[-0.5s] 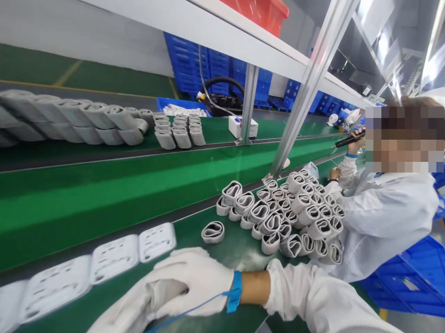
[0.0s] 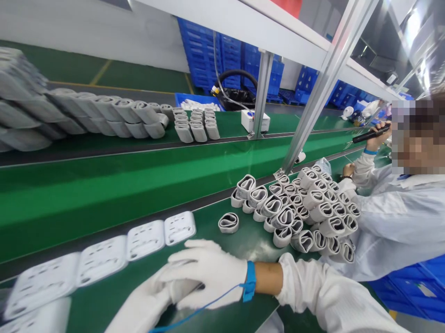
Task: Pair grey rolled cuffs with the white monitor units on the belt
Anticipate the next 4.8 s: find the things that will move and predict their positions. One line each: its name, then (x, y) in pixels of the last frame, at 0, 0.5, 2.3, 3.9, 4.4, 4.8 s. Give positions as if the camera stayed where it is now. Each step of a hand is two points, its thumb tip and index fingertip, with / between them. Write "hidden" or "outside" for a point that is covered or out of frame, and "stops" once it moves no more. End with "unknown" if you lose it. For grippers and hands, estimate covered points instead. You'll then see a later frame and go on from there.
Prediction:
white monitor unit: hidden (167, 288) (153, 265) (173, 194) (182, 185) (182, 185)
grey rolled cuff: hidden (188, 287) (165, 272) (179, 202) (191, 195) (191, 195)
white monitor unit: (179, 228) (179, 228) (179, 228) (179, 228) (194, 244) (201, 238)
right hand: (174, 307)/(156, 285) (186, 264)/(169, 256) (180, 277)/(175, 255) (166, 180)/(173, 172) (222, 232)/(215, 218) (210, 242)/(209, 211)

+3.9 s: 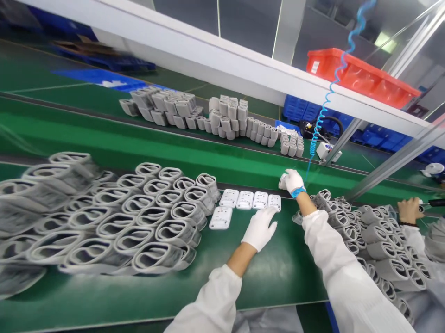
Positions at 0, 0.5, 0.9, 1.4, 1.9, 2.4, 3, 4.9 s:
white monitor unit: (284, 179) (304, 176) stops
grey rolled cuff: (283, 185) (302, 183) stops
white monitor unit: (275, 202) (276, 215) (278, 214) (281, 216) (276, 214) (276, 214) (278, 218) (289, 219)
grey rolled cuff: (298, 218) (298, 217) (291, 214) (293, 214) (288, 223) (285, 220) (283, 223) (283, 215)
left hand: (273, 219)/(278, 207) (273, 223)/(273, 215) (275, 222)/(275, 204) (282, 207)/(273, 196) (273, 204)/(278, 198) (274, 205)/(280, 199) (277, 210)/(279, 200) unknown
right hand: (281, 171)/(283, 168) (299, 215)/(296, 205) (287, 218)/(291, 199) (289, 215)/(294, 198) (293, 210)/(287, 204) (289, 214)/(282, 207) (282, 220)/(280, 215) (299, 211)/(288, 200)

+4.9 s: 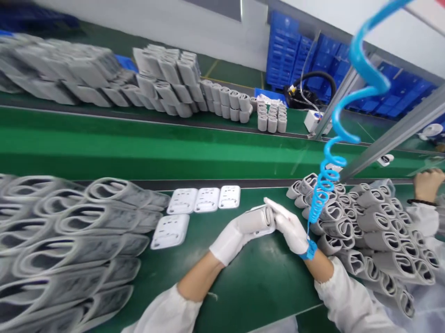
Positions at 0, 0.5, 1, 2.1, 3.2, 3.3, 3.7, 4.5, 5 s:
white monitor unit: (261, 229) (259, 211) (252, 214) (238, 230) (245, 165) (245, 160) (331, 180) stops
grey rolled cuff: (256, 220) (258, 224) (252, 227) (247, 224) (243, 173) (243, 169) (332, 194) stops
right hand: (274, 216)/(263, 198) (268, 216)/(263, 201) (261, 222)/(263, 201) (266, 206)/(262, 200) unknown

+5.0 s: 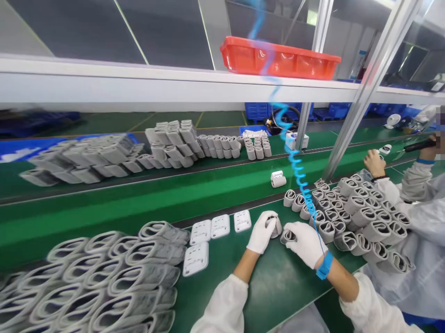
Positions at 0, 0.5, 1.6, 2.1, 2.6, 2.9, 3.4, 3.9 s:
grey rolled cuff: (276, 227) (281, 208) stops
grey rolled cuff: (287, 237) (288, 233) (291, 238) (289, 228) (287, 218) stops
grey rolled cuff: hidden hidden (301, 246) (299, 253) (302, 254) (290, 247) (304, 236) (310, 225)
grey rolled cuff: hidden hidden hidden (311, 259) (321, 260) (306, 253) (308, 294) (308, 293)
left hand: (272, 218)/(275, 215) (278, 215)/(277, 199) (295, 235)/(297, 218) (291, 228)/(298, 215) (303, 261)/(304, 234) (300, 257)/(299, 244) (296, 248)/(305, 228) (306, 231)/(311, 221)
right hand: (289, 243)/(284, 232) (290, 240)/(284, 216) (308, 248)/(288, 230) (303, 249)/(290, 236) (311, 267)/(313, 240) (296, 265)/(298, 244) (327, 316)/(289, 288) (323, 306)/(287, 273)

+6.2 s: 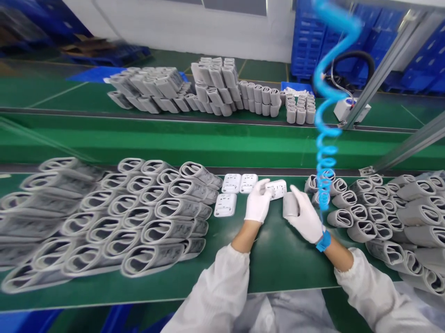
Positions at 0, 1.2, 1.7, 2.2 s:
white monitor unit: (276, 190) (276, 198) (281, 201) (286, 199)
left hand: (270, 189)/(269, 181) (270, 186)/(276, 181) (280, 194)/(286, 183) (285, 199)/(287, 183)
right hand: (285, 213)/(288, 188) (289, 205)/(286, 193) (291, 203)/(287, 193) (285, 211)/(286, 198)

